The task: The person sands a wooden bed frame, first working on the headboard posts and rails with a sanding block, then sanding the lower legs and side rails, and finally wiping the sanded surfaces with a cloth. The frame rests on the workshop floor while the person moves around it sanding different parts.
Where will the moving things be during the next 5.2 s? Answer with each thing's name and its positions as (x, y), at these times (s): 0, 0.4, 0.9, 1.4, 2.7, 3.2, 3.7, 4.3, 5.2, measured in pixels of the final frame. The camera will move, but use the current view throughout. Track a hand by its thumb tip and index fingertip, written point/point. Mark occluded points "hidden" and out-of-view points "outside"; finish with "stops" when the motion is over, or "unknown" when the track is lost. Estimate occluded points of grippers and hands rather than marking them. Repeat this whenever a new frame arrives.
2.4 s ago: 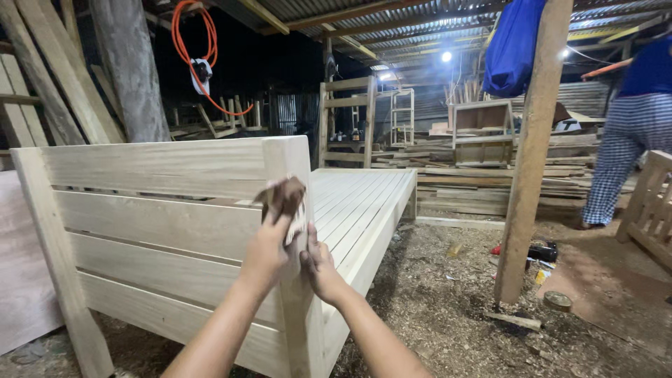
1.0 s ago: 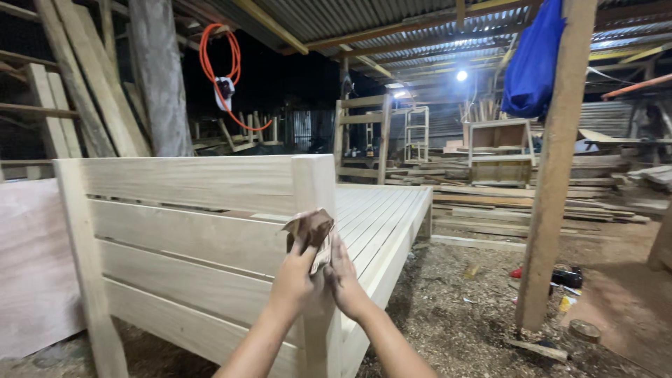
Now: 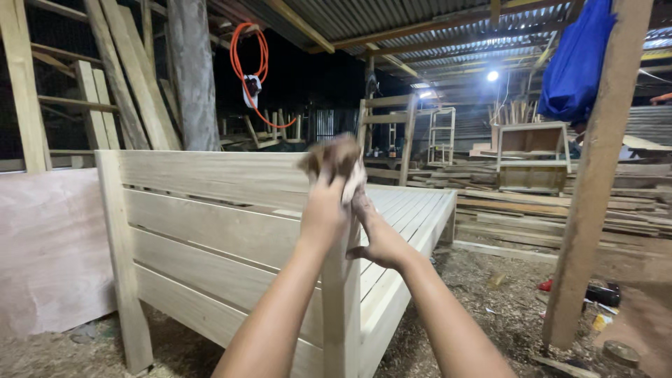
folded sheet of sandpaper: (333, 160) (336, 198) (330, 160) (318, 132) (323, 172) (320, 164) (320, 215) (320, 187) (324, 226)
left hand: (347, 204)/(350, 167) (354, 218)/(349, 177) (349, 204)/(347, 190) (338, 175)/(337, 163) (348, 190)/(315, 170) (334, 179)/(322, 159) (331, 225)/(321, 204) (332, 214)/(324, 191) (350, 265)/(339, 240)
right hand: (343, 259)/(348, 194) (346, 258)/(350, 193) (351, 257)/(355, 200) (355, 260)/(359, 198) (349, 257)/(352, 210) (345, 254)/(353, 216) (343, 250)/(351, 211) (343, 253)/(351, 214) (341, 292)/(345, 245)

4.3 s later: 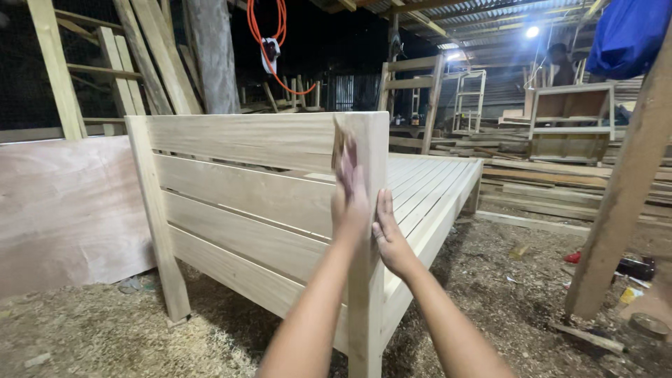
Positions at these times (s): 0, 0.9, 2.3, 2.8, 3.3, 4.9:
folded sheet of sandpaper: (344, 150) (348, 190) (345, 193) (360, 181) (360, 184) (346, 224)
left hand: (357, 177)/(348, 154) (374, 228)/(363, 204) (377, 229)/(358, 193) (380, 231)/(379, 206) (375, 230)/(367, 206) (354, 246)/(345, 222)
right hand: (367, 216)/(376, 178) (365, 254)/(369, 209) (371, 271)/(378, 221) (369, 271)/(374, 223) (374, 268)/(370, 220) (370, 270)/(379, 225)

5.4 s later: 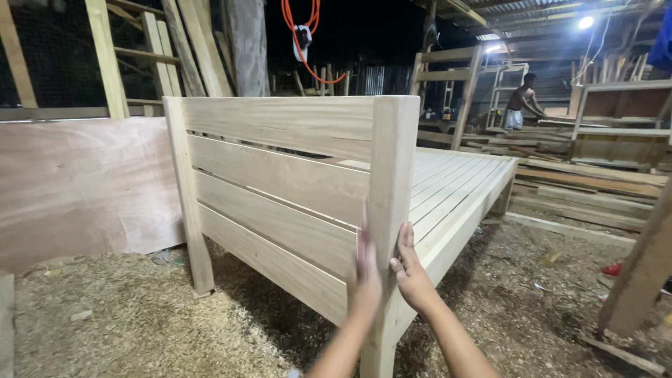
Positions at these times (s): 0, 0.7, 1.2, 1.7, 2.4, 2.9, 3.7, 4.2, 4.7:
folded sheet of sandpaper: (362, 244) (361, 263) (364, 213) (363, 198) (359, 307) (358, 315) (383, 248) (386, 176) (381, 205)
left hand: (370, 244)/(360, 221) (383, 283)/(376, 256) (383, 252)/(375, 226) (386, 238)/(372, 212) (380, 305)/(367, 270) (382, 312)/(373, 284) (400, 271)/(408, 243) (394, 220)/(405, 198) (386, 228)/(399, 198)
right hand: (389, 257)/(402, 217) (387, 273)/(404, 235) (385, 279)/(399, 236) (387, 281)/(393, 240) (389, 279)/(398, 240) (390, 271)/(398, 241) (434, 264)/(404, 264) (437, 273)/(403, 272) (443, 282)/(407, 280)

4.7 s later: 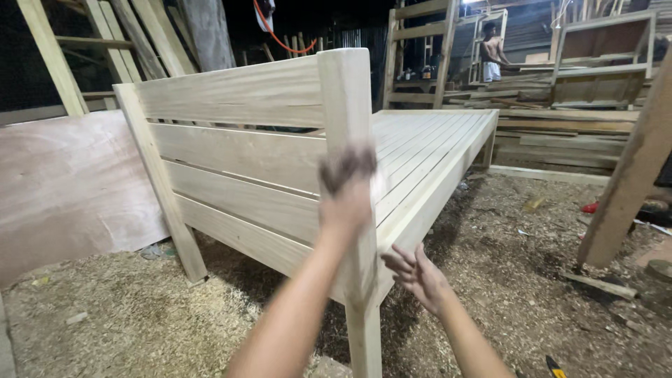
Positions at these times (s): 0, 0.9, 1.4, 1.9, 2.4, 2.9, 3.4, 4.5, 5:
folded sheet of sandpaper: (351, 171) (345, 176) (361, 280) (334, 254) (336, 226) (334, 207) (336, 229) (337, 303) (357, 350)
left hand: (358, 194)/(369, 162) (352, 186)/(363, 154) (379, 280)/(384, 257) (361, 262)/(354, 236) (365, 256)/(357, 230) (370, 246)/(360, 221) (362, 246)/(350, 219) (352, 301)/(358, 300) (365, 341)/(354, 318)
right hand: (421, 240)/(387, 242) (395, 232)/(382, 226) (412, 244)/(385, 238) (397, 262)/(377, 254) (396, 266)/(377, 255) (389, 266)/(374, 255) (390, 274)/(372, 261) (383, 306)/(379, 285) (389, 311)/(378, 289)

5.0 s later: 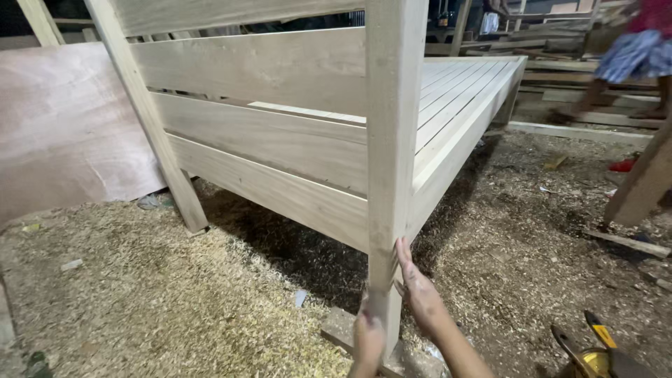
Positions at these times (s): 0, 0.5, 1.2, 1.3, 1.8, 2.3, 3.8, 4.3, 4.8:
folded sheet of sandpaper: (373, 301) (364, 289) (360, 290) (361, 327) hidden hidden (363, 299) (363, 307) (363, 315)
left hand: (382, 291)/(368, 269) (375, 278)/(368, 265) (364, 287)/(363, 278) (363, 305)/(365, 297) (361, 320)/(373, 319) (360, 308)/(375, 308) (369, 294)/(375, 287) (379, 289)/(391, 292) (368, 301)/(375, 300)
right hand: (414, 258)/(399, 237) (405, 271)/(408, 253) (404, 297)/(409, 278) (404, 301)/(410, 283) (402, 319)/(405, 301) (404, 316)/(405, 298) (404, 323)/(407, 306) (404, 330)/(402, 312) (401, 333)/(401, 315)

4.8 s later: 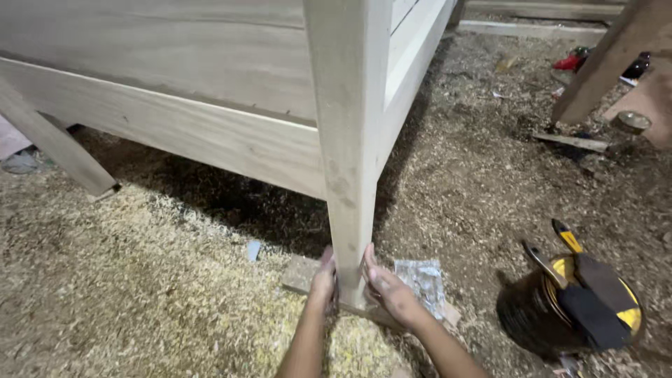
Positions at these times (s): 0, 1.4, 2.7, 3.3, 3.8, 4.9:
folded sheet of sandpaper: (327, 257) (324, 267) (334, 300) (328, 267) (335, 275) (328, 249)
left hand: (331, 242)/(338, 238) (333, 256)/(356, 255) (337, 285)/(349, 281) (333, 270)/(350, 269) (339, 282)/(344, 278) (347, 242)/(333, 227)
right hand: (371, 270)/(367, 251) (369, 282)/(363, 277) (385, 254)/(364, 245) (385, 252)/(363, 247) (395, 246)/(374, 240) (387, 204)/(362, 186)

